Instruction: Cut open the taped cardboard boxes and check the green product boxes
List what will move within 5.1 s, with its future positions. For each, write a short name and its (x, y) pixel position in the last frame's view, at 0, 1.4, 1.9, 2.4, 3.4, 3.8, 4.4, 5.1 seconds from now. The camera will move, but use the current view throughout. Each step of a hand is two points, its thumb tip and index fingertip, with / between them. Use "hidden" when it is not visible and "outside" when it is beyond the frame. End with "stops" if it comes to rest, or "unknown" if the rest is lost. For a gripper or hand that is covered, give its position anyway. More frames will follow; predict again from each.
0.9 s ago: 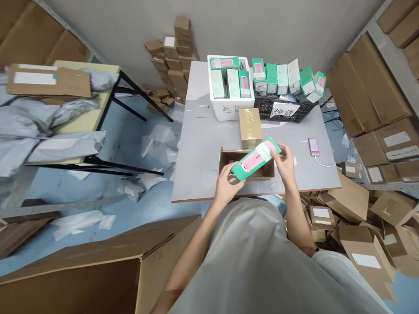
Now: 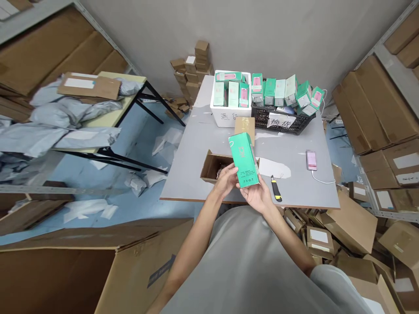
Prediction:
green product box: (244, 160) (249, 160) (251, 162) (254, 164) (257, 167) (252, 165) stops
left hand: (238, 167)/(242, 164) (246, 176)/(236, 161) (247, 185)/(246, 175) (250, 188)/(243, 174) (249, 185)/(244, 175) (251, 187)/(243, 172) (237, 179)/(241, 176) (249, 187)/(239, 175)
right hand: (255, 173)/(244, 175) (246, 184)/(258, 165) (256, 182)/(256, 169) (251, 178)/(261, 163) (261, 175)/(263, 162) (252, 177)/(256, 161) (257, 175)/(260, 163) (251, 177)/(263, 162)

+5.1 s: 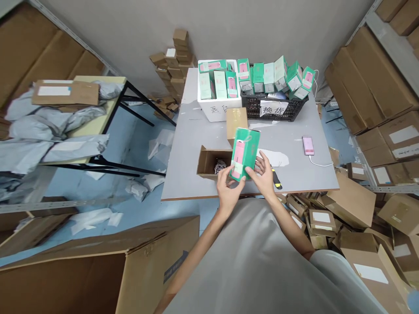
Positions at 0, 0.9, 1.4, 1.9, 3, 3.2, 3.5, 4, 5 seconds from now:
green product box: (244, 154) (242, 155) (250, 161) (253, 160) (254, 60) (254, 68) stops
open cardboard box with crumpled paper: (223, 163) (223, 163) (223, 163) (223, 163) (223, 163) (223, 163) (223, 163) (225, 168) (327, 249)
left hand: (245, 177)/(235, 166) (243, 178)/(231, 168) (236, 179)/(231, 167) (243, 170)/(237, 159) (257, 59)/(253, 59) (252, 83)/(251, 80) (182, 137)/(183, 141) (203, 162)/(208, 165) (306, 225)/(303, 220)
right hand: (246, 167)/(257, 150) (253, 166)/(261, 149) (263, 159)/(268, 147) (261, 148)/(270, 135) (255, 56)/(253, 61) unknown

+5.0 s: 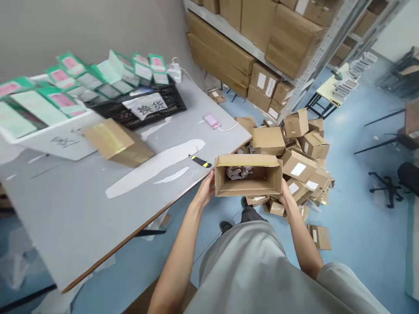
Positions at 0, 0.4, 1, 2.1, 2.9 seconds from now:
open cardboard box with crumpled paper: (249, 175) (298, 155) (319, 132) hidden hidden
left hand: (215, 170)/(222, 172) (278, 140)/(278, 143) (271, 167)/(267, 171) outside unknown

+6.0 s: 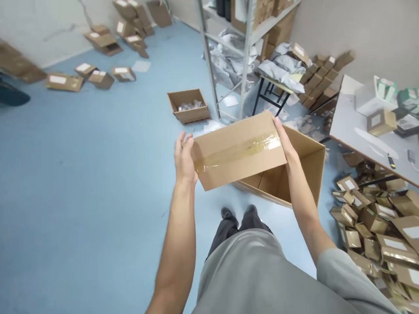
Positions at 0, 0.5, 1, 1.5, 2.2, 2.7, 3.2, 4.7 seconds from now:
long taped cardboard box: (238, 151) (319, 185) (345, 172) (349, 147) (347, 135) (358, 131) (358, 131) hidden
left hand: (190, 138)/(186, 132) (335, 159)/(328, 159) (387, 153)/(382, 148) (393, 134)/(393, 126) (374, 128)/(373, 127) (348, 154)/(343, 152) (332, 210)/(324, 211) (183, 149)/(183, 150)
right hand: (273, 115)/(261, 111) (394, 187)/(379, 178) (404, 181)/(389, 178) (389, 153)/(376, 153) (363, 135)/(357, 137) (341, 153)/(337, 154) (319, 181)/(313, 181) (216, 154)/(219, 156)

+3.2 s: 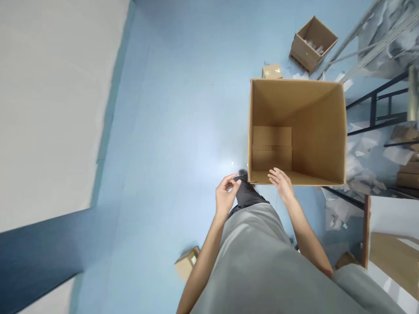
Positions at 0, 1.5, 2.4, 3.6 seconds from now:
narrow taped cardboard box with white label: hidden (276, 77) (272, 109) (271, 85)
left hand: (240, 180)/(237, 176) (254, 44)/(254, 47) (255, 105)/(257, 104) (262, 64)/(260, 69)
right hand: (274, 171)/(273, 169) (262, 77)/(263, 82) unknown

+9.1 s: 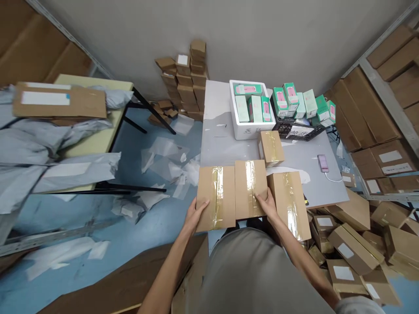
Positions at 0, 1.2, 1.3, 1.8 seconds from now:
long taped cardboard box: (289, 205) (286, 203) (286, 204) (291, 189)
narrow taped cardboard box with white label: (251, 188) (251, 151) stops
squarish taped cardboard box: (216, 197) (221, 149) stops
left hand: (208, 200)/(205, 195) (247, 181)/(245, 176) (263, 183)/(262, 176) (272, 171)/(268, 159)
right hand: (256, 192)/(260, 185) (305, 238)/(294, 234) (302, 236)/(288, 233) (298, 217)/(291, 212)

